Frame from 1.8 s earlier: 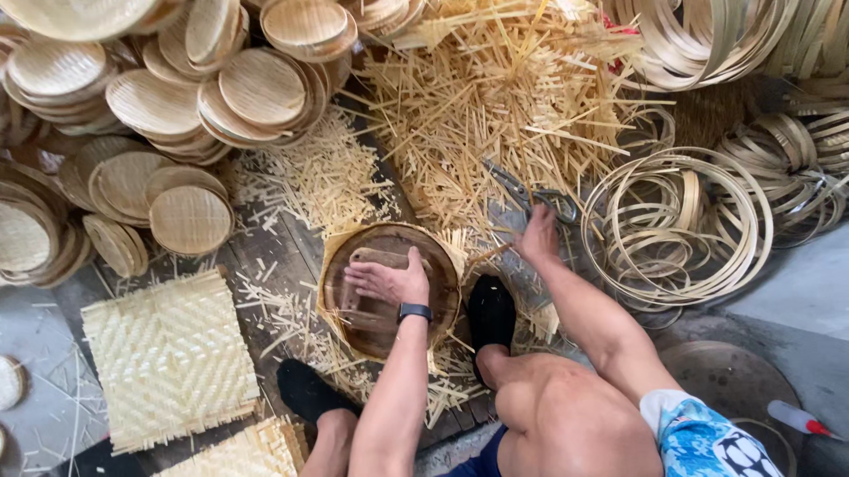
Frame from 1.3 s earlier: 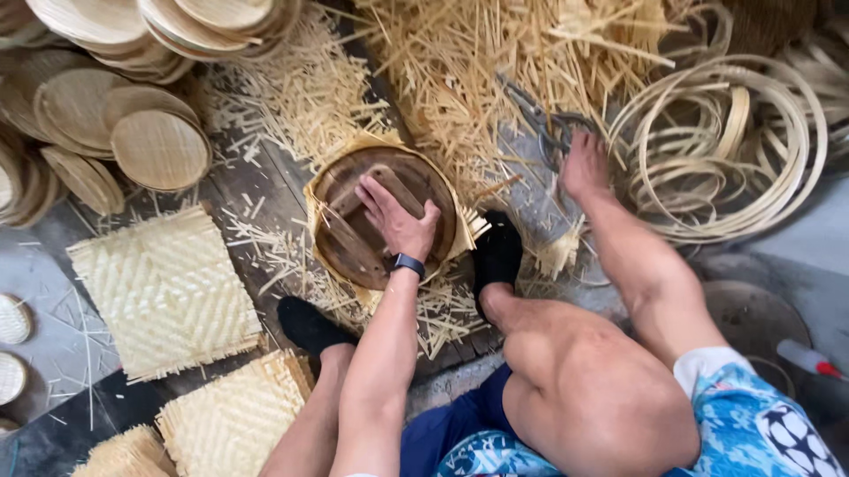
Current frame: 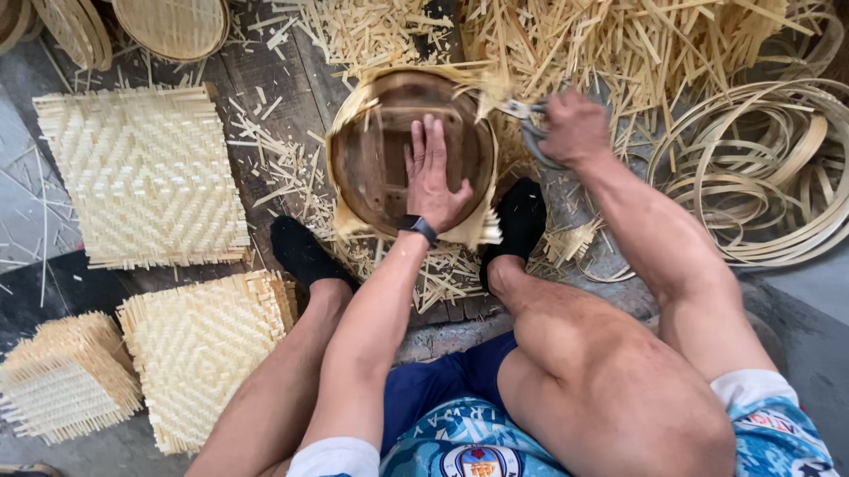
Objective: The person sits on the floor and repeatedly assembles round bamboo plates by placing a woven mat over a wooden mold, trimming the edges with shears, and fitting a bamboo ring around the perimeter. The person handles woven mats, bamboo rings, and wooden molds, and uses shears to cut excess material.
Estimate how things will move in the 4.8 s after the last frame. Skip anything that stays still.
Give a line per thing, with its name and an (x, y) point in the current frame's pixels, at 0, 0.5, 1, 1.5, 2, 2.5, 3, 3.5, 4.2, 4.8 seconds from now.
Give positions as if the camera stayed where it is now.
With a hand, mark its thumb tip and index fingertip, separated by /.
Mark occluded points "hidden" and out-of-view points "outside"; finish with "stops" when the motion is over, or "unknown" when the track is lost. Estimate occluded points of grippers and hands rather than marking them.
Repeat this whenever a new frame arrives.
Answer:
metal shears: (531, 117) (544, 117) (532, 108) (530, 97) (514, 94) (495, 90) (495, 88) (484, 82) (509, 95) (504, 97)
left hand: (467, 177)/(434, 117) (454, 198)/(458, 135) (471, 167)/(424, 127) (478, 171)/(435, 125) (462, 200)/(445, 141) (449, 215)/(452, 152) (476, 146)/(407, 114) (467, 172)/(425, 112) (453, 183)/(415, 131) (468, 140)/(399, 125)
right hand: (530, 119)/(552, 113) (543, 119)/(560, 108) (550, 98)/(562, 97) (535, 100)/(552, 90) (527, 102)/(548, 85) (509, 106)/(527, 71) (511, 99)/(528, 68) (504, 94)/(524, 68) (528, 101)/(544, 99) (513, 109)/(538, 92)

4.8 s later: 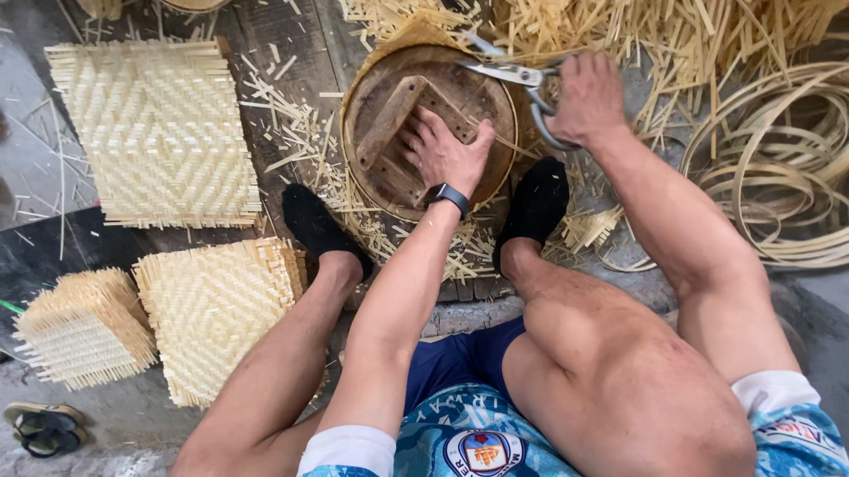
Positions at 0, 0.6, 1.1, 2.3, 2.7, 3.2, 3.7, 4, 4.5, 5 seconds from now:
round wooden mold: (428, 131) (432, 132) (433, 137) (428, 142) (429, 142) (437, 135) (437, 135) (437, 135) (437, 135) (438, 116)
metal shears: (533, 80) (522, 75) (533, 81) (551, 68) (523, 64) (621, 40) stops
round woven bamboo plate: (428, 129) (433, 131) (434, 138) (427, 143) (427, 144) (438, 152) (433, 152) (427, 144) (436, 109) (434, 108)
left hand: (490, 124)/(417, 103) (491, 163)/(438, 110) (476, 191)/(451, 125) (423, 222)/(456, 163) (426, 217)/(455, 163) (468, 63)/(460, 49) (454, 62)/(438, 60) (355, 116)/(346, 115) (391, 182)/(380, 175) (422, 192)/(414, 191)
right hand: (542, 92)/(571, 74) (551, 76)/(565, 67) (536, 92)/(572, 75) (553, 81)/(578, 70) (536, 76)/(556, 67) (532, 136)/(540, 127) (509, 141)/(516, 141) (502, 155)/(514, 144) (524, 120)/(530, 106) (519, 127)/(524, 132)

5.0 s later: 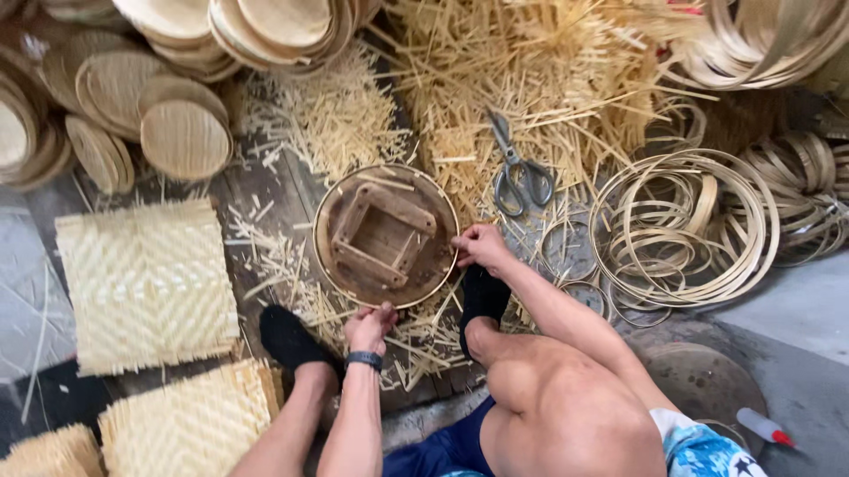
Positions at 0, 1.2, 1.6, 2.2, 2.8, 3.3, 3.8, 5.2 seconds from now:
round wooden mold: (386, 236) (430, 298) (424, 277) (286, 261) stops
round woven bamboo plate: (386, 236) (271, 102) hidden hidden hidden hidden hidden hidden
square woven bamboo mat: (147, 285) (147, 285) (147, 285) (121, 299) (106, 302) (105, 313) hidden (410, 232)
left hand: (386, 306)/(380, 306) (137, 122)/(172, 103) (309, 188)/(302, 181) (211, 329)/(191, 329) (172, 320)/(125, 325) (188, 315)/(158, 315) unknown
right hand: (454, 239)/(460, 242) (482, 295)/(456, 267) (481, 260)/(456, 246) (444, 252)/(432, 251) (436, 278)/(431, 281) (447, 279)/(442, 281) (447, 242)/(442, 243) (385, 276)/(369, 239)

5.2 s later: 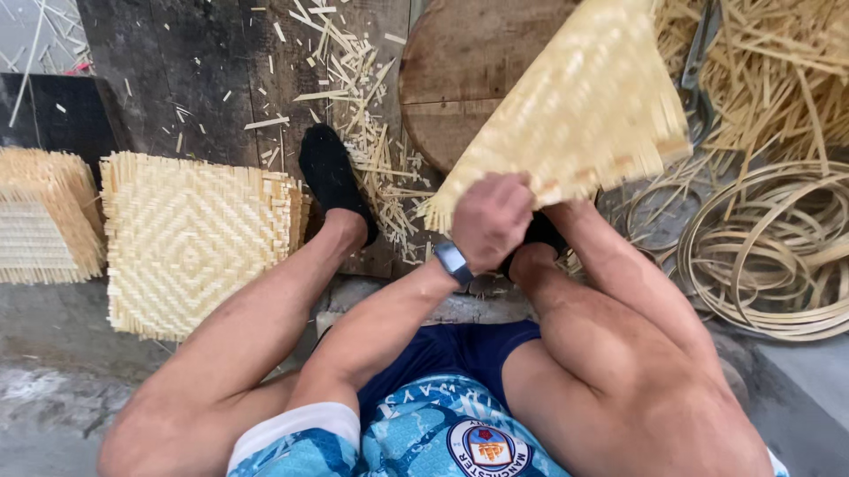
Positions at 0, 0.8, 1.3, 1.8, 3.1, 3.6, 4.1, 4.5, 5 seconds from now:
square woven bamboo mat: (570, 113) (491, 52) (533, 97) stops
thin bamboo ring: hidden hidden outside (808, 109) (522, 72) (500, 90) (515, 79) (530, 73) (528, 67)
left hand: (522, 199)/(519, 191) (405, 85)/(390, 71) (518, 86)/(516, 95) (509, 73)/(550, 46) (418, 76)/(412, 54) (407, 82)/(402, 69) (413, 69)/(407, 55) (433, 62)/(425, 49) (429, 60)/(421, 53)
right hand: (499, 148)/(513, 93) (775, 220)/(836, 219) outside outside (628, 92)/(631, 82) (632, 92)/(628, 94) (636, 83)/(639, 85) (644, 87)/(654, 74) (642, 79)/(653, 66)

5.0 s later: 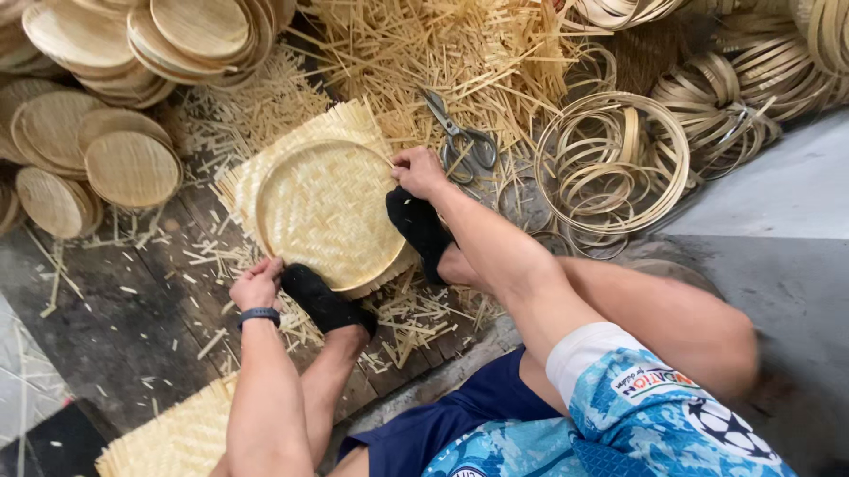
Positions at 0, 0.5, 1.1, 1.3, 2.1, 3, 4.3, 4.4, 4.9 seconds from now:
square woven bamboo mat: (329, 207) (338, 195) (343, 201) (344, 194) (342, 203) (339, 208) (338, 224) (332, 213) (338, 192)
thin bamboo ring: (333, 215) (344, 211) (347, 215) (346, 205) (341, 208) (339, 213) (337, 227) (331, 217) (343, 201)
left hand: (277, 259)/(269, 259) (293, 162)/(273, 144) (295, 152)/(289, 145) (292, 151)/(288, 143) (286, 136)/(285, 152) (258, 176)/(252, 192) (254, 248)/(273, 240) (250, 240)/(265, 225) (251, 222)/(283, 211)
right hand: (393, 170)/(393, 161) (362, 299)/(327, 248) (354, 276)/(334, 253) (350, 274)/(333, 249) (306, 125)/(309, 130) (355, 123)/(364, 140) (386, 165)/(386, 181) (388, 151)/(387, 177) (401, 140)/(393, 151)

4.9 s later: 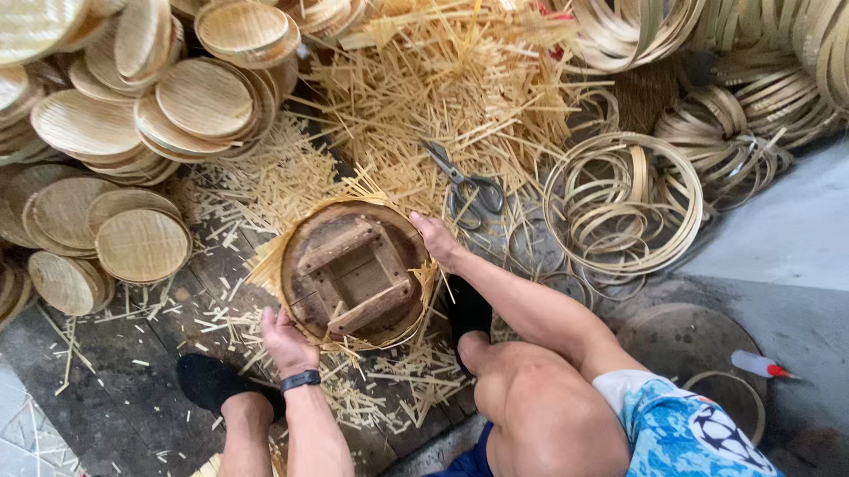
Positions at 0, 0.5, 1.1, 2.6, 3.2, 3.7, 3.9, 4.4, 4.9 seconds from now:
round wooden mold: (353, 273) (367, 278) (377, 289) (347, 295) (347, 294) (354, 293) stops
metal shears: (464, 183) (464, 183) (464, 183) (433, 246) (410, 232) (402, 230) (425, 227) (430, 229) (415, 229)
square woven bamboo mat: (348, 269) (361, 275) (374, 286) (349, 295) (349, 296) (355, 295) stops
thin bamboo ring: (354, 273) (367, 278) (377, 289) (347, 295) (347, 294) (354, 293) stops
left hand: (264, 305)/(295, 285) (362, 301)/(322, 285) (362, 298)/(329, 277) (392, 283)/(336, 265) (395, 300)/(353, 262) (397, 316)/(377, 267) (392, 328)/(391, 278) (403, 293)/(348, 282) (408, 313)/(361, 276)
right hand: (409, 209)/(402, 215) (376, 254)/(345, 237) (426, 229)/(424, 210) (448, 252)/(464, 243) (422, 239)/(426, 220) (417, 234)/(425, 209) (442, 237)/(461, 220) (444, 237)/(453, 218) (439, 230)/(445, 213)

